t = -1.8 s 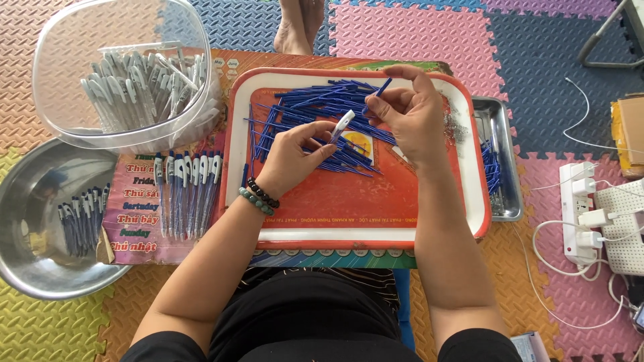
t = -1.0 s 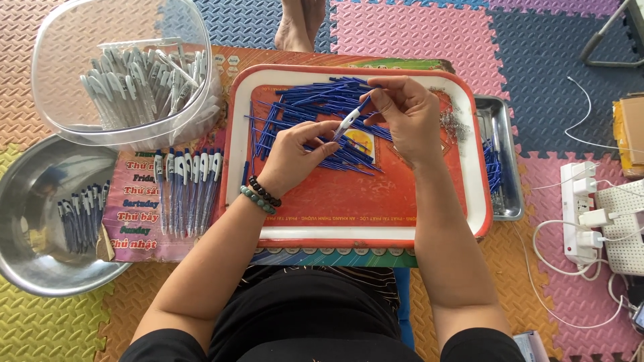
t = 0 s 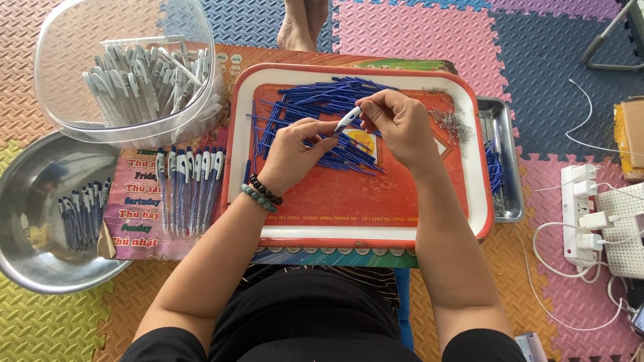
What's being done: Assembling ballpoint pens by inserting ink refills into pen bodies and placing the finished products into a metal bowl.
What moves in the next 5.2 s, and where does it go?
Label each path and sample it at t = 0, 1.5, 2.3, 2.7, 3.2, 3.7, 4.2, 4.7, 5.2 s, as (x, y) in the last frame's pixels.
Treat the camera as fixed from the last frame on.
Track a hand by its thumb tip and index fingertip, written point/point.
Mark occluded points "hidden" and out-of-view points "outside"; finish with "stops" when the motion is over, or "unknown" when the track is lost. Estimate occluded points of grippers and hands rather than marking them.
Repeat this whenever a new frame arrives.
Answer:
clear pen body with white clip: (336, 129) (193, 177) hidden hidden hidden hidden hidden hidden hidden
clear pen body with white clip: hidden hidden hidden (349, 119) (351, 126) (317, 115) (321, 121) (323, 122) (334, 142)
left hand: (333, 138)/(339, 122) (198, 185)/(190, 169) (168, 66)/(170, 64) (343, 142)/(350, 111) (345, 143)/(353, 113) (315, 121)/(314, 91) (319, 128)/(319, 98) (320, 133)/(324, 101) (330, 151)/(341, 122)
right hand: (365, 101)/(358, 106) (402, 117)/(404, 117) (401, 97)/(400, 90) (393, 85)/(403, 80) (369, 95)/(376, 91) (356, 127)/(352, 123) (360, 145)/(357, 134) (357, 138)/(358, 136) (392, 79)/(427, 45)

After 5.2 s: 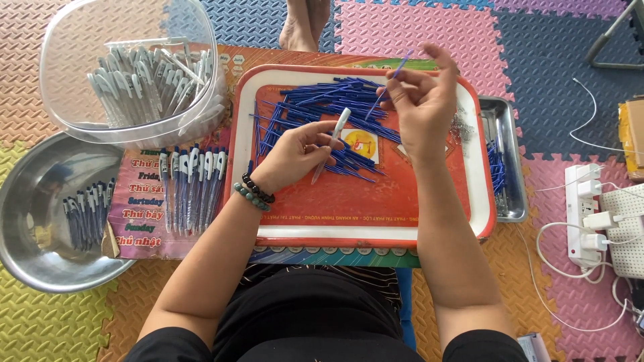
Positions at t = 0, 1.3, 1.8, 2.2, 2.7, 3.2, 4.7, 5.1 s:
clear pen body with white clip: (331, 144) (319, 124) (326, 134) (332, 143) (332, 138) stops
blue pen plunger: hidden (331, 136) (365, 104) (371, 96) (364, 105) (362, 105) hidden hidden
left hand: (327, 153)/(338, 124) (315, 131)/(320, 98) (320, 142)/(331, 112) (325, 149)/(340, 124) (324, 145)/(338, 123) (325, 142)/(338, 120) (329, 145)/(341, 125) (324, 143)/(337, 123)
right hand: (389, 81)/(424, 47) (340, 143)/(337, 134) (365, 113)/(365, 96) (374, 92)/(379, 73) (374, 91)/(373, 86) (370, 96)/(364, 99) (364, 101)/(366, 127) (382, 99)/(375, 112)

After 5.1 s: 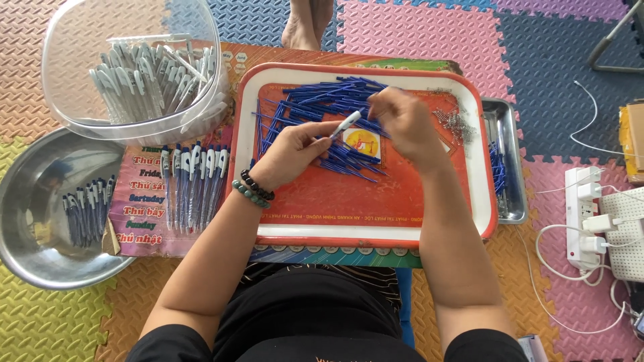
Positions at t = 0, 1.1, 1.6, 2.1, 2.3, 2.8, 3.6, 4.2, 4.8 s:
clear pen body with white clip: (333, 135) (167, 181) hidden hidden hidden hidden hidden hidden hidden
clear pen body with white clip: hidden hidden hidden outside outside (339, 145) (311, 95) (353, 114) (314, 93)
left hand: (324, 141)/(337, 121) (163, 177)/(150, 164) (167, 70)/(193, 62) outside outside (343, 123)/(349, 112) (279, 90)/(275, 90) (338, 132)/(337, 118) (319, 112)/(321, 96)
right hand: (382, 98)/(375, 111) (445, 101)/(446, 96) (440, 106)/(437, 100) (429, 93)/(425, 83) (422, 96)/(425, 82) (366, 91)/(373, 84) (363, 95)/(365, 90) (394, 81)/(400, 79) (350, 133)/(352, 131)

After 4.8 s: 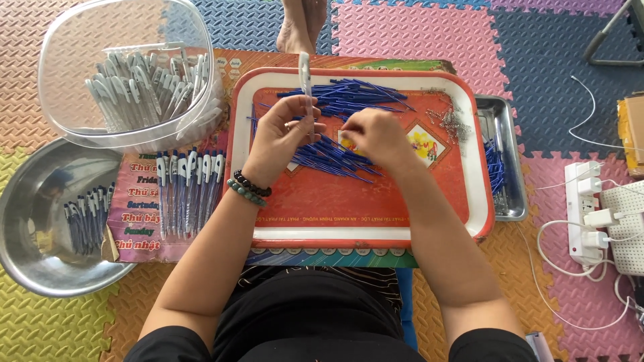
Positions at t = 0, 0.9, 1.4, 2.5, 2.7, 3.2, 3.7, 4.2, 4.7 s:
clear pen body with white clip: (307, 96) (339, 142) (333, 130) (340, 144) (339, 144) (339, 142) (340, 139) (341, 133) (340, 131)
thin blue ink refill: hidden (387, 70) (352, 94) hidden hidden hidden hidden hidden hidden
blue pen plunger: hidden hidden hidden (364, 96) (359, 99) (377, 91) (370, 101) (369, 103) hidden
left hand: (311, 115)/(314, 99) (331, 160)/(340, 138) (332, 150)/(334, 129) (333, 158)/(340, 140) (333, 158)/(340, 139) (331, 160)/(340, 138) (330, 153)/(340, 134) (331, 146)/(339, 128) (330, 145)/(337, 126)
right hand: (344, 135)/(346, 133) (381, 82)/(422, 34) (365, 91)/(360, 83) (364, 97)/(361, 103) (358, 99)/(359, 104) (380, 89)/(386, 71) (380, 87)/(382, 82) (371, 97)/(371, 98) (369, 96)/(372, 105)

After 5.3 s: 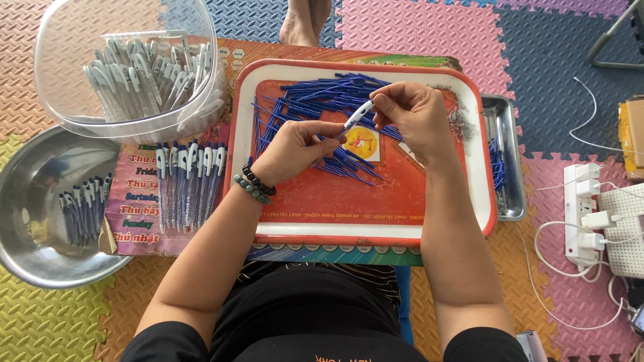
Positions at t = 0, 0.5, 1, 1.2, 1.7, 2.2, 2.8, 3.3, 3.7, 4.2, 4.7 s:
clear pen body with white clip: (345, 128) (296, 111) (192, 177) (194, 183) hidden hidden hidden hidden hidden hidden hidden
clear pen body with white clip: hidden hidden hidden hidden hidden outside (348, 135) (342, 136) (319, 115) (306, 103) (322, 118)
thin blue ink refill: hidden hidden hidden hidden hidden hidden hidden hidden hidden (320, 133) (364, 107)
left hand: (335, 143)/(342, 124) (289, 129)/(294, 105) (183, 193)/(183, 176) (195, 177)/(187, 162) (153, 86)/(140, 77) (150, 9)/outside (348, 146)/(353, 121) (339, 149)/(345, 127) (324, 125)/(321, 102) (310, 111)/(305, 89) (326, 130)/(325, 111)
right hand: (374, 95)/(376, 97) (413, 115)/(409, 108) (422, 114)/(423, 112) (419, 117)/(419, 109) (413, 116)/(410, 109) (401, 105)/(400, 96) (380, 90)/(389, 86) (366, 104)/(370, 101) (347, 129)/(345, 126) (329, 143)/(331, 139) (364, 102)/(361, 98)

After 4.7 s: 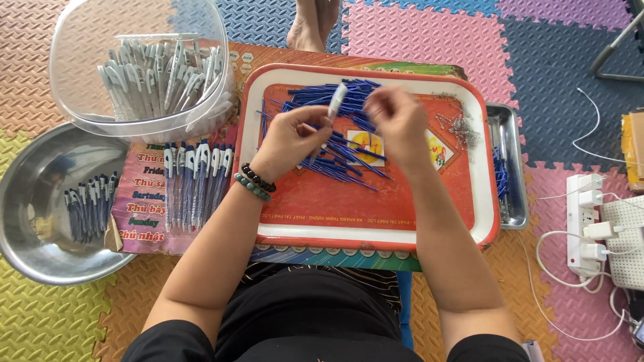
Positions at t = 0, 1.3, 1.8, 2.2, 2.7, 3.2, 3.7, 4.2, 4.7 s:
clear pen body with white clip: (329, 119) (334, 125) (342, 139) (344, 139) (347, 137) (348, 133) (348, 133) (349, 134) (342, 128)
blue pen plunger: (370, 154) (363, 150) (386, 95) (382, 99) (381, 102) (379, 103) hidden hidden hidden
left hand: (332, 130)/(332, 112) (336, 136)/(338, 111) (338, 152)/(346, 133) (339, 148)/(348, 128) (342, 149)/(351, 129) (344, 146)/(350, 127) (341, 146)/(349, 127) (343, 145)/(349, 128) (340, 141)/(344, 121)
right hand: (370, 104)/(368, 99) (371, 156)/(371, 152) (387, 96)/(400, 76) (385, 95)/(392, 83) (392, 95)/(391, 83) (388, 95)/(385, 92) (376, 102)/(376, 109) (379, 106)/(377, 103) (442, 106)/(442, 103)

